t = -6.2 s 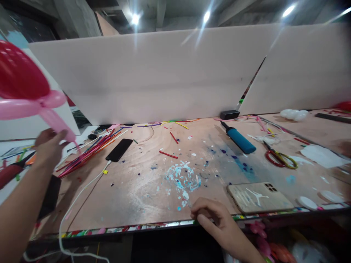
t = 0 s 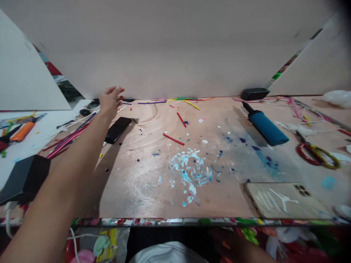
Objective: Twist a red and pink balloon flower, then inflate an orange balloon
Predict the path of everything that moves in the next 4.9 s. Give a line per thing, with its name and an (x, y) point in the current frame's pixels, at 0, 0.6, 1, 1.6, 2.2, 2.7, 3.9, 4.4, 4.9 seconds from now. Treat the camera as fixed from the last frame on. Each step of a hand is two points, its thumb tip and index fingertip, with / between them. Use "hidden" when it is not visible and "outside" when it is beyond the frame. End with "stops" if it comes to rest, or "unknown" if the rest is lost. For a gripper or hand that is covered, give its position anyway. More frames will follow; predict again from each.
long orange balloon: hidden (161, 112) (159, 105) (165, 97) (171, 109) (167, 121) (166, 124) (176, 116) (187, 123)
blue hand pump: (265, 127) (265, 127) (244, 129) (181, 133) (187, 163) (185, 180) (169, 188) (174, 192) (177, 202)
left hand: (122, 87)/(120, 88) (167, 86)/(163, 90) (166, 71)/(162, 72) (178, 73)/(173, 76) (185, 89)/(179, 94) (181, 96)/(176, 101) (181, 103)/(177, 99) (188, 102)/(186, 101) (211, 109)/(205, 101)
right hand: (218, 249)/(215, 245) (215, 107)/(222, 104) unknown

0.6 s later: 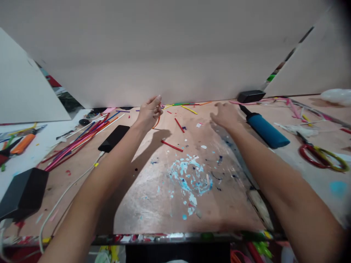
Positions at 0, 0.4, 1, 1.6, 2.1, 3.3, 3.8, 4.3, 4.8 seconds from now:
long orange balloon: (158, 121) (156, 113) (160, 106) (166, 119) (162, 132) (160, 135) (169, 128) (177, 137) (196, 111)
blue hand pump: (265, 129) (241, 133) (176, 146) (182, 177) (180, 196) (163, 205) (163, 213) (167, 220) (171, 211)
left hand: (163, 96)/(159, 99) (161, 81)/(158, 82) (171, 83)/(167, 86) (178, 100)/(173, 104) (174, 108)/(170, 111) (173, 115)/(170, 110) (178, 115)/(178, 112) (197, 125)/(194, 115) (194, 134)/(199, 117)

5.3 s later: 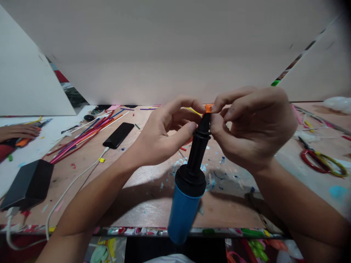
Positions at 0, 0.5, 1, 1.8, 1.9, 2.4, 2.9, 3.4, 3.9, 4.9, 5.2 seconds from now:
long orange balloon: (208, 109) (208, 110) (207, 109) (193, 107) (197, 112) (198, 116) (190, 111) (190, 111) (185, 113) (197, 116) (209, 121)
blue hand pump: (187, 196) (188, 195) (187, 196) (182, 196) (181, 205) (183, 224) (178, 213) (177, 222) (174, 227) hidden hidden
left hand: (209, 126)/(206, 115) (214, 143)/(207, 114) (214, 147)/(204, 115) (198, 120)/(190, 113) (199, 124)/(190, 114) (191, 138)/(200, 125) (186, 127)/(190, 121) (188, 126)/(169, 117) (180, 123)/(161, 122) (189, 133)/(174, 143) (199, 133)/(196, 140)
right hand: (205, 122)/(225, 123) (202, 126)/(225, 127) (201, 124)/(225, 120) (197, 129)/(209, 130) (197, 130)/(210, 131) (199, 139)/(209, 128) (188, 133)/(203, 121) (190, 134)/(203, 123) (197, 133)/(212, 134) (199, 143)/(212, 141) (194, 144)/(200, 115)

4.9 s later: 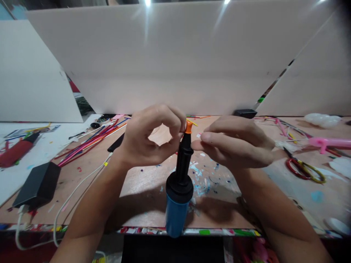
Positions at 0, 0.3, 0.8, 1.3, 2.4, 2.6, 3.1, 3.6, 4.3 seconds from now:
long orange balloon: (189, 126) (195, 129) (191, 129) (188, 130) (186, 129) (183, 125) (180, 124) (193, 115) (179, 126)
blue hand pump: (178, 200) (180, 202) (175, 202) (173, 203) (171, 199) (171, 199) (168, 196) (175, 192) (175, 188)
left hand: (185, 136)/(176, 141) (190, 136)/(188, 139) (186, 142)/(195, 146) (186, 145)/(195, 154) (175, 130)/(171, 126) (178, 123)/(173, 125) (179, 131)/(178, 123) (192, 134)/(183, 123) (180, 131)/(176, 127)
right hand: (192, 144)/(199, 142) (188, 143)/(190, 126) (187, 152)/(187, 132) (186, 151)/(187, 131) (181, 147)/(182, 126) (186, 133)/(183, 122) (182, 133)/(182, 128) (194, 117)/(197, 113) (179, 131)/(183, 128)

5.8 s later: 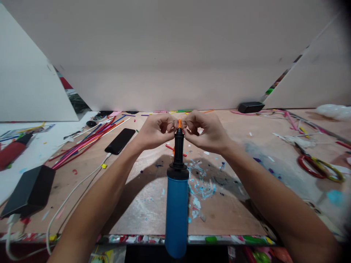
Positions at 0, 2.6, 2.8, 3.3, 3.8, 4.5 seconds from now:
long orange balloon: (179, 123) hidden (139, 120) (136, 123) (150, 119) (146, 123)
blue hand pump: (177, 199) (179, 192) (176, 187) (179, 185) (173, 178) (174, 178)
right hand: (185, 134)/(193, 131) (163, 165)/(161, 177) (162, 162)/(164, 173) (160, 161)/(162, 176) (165, 154)/(160, 172) (162, 154)/(158, 171)

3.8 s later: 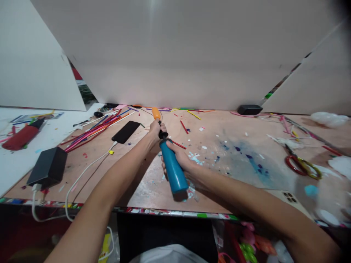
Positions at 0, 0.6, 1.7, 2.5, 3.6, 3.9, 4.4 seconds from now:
long orange balloon: (156, 113) (151, 116) (152, 112) (146, 109) (205, 75) (201, 90) (178, 99)
blue hand pump: (173, 165) (174, 165) (176, 164) (176, 168) (175, 131) stops
left hand: (159, 118)/(160, 122) (160, 123)/(159, 127) (161, 126)/(161, 128) (161, 130)/(161, 131) (176, 145)/(177, 152) (177, 150)/(176, 157) (178, 151)/(178, 151)
right hand: (167, 144)/(162, 158) (166, 143)/(161, 157) (166, 145)/(164, 157) (164, 150)/(163, 145) (177, 134)/(175, 137) (178, 138)/(177, 145) (178, 143)/(177, 150)

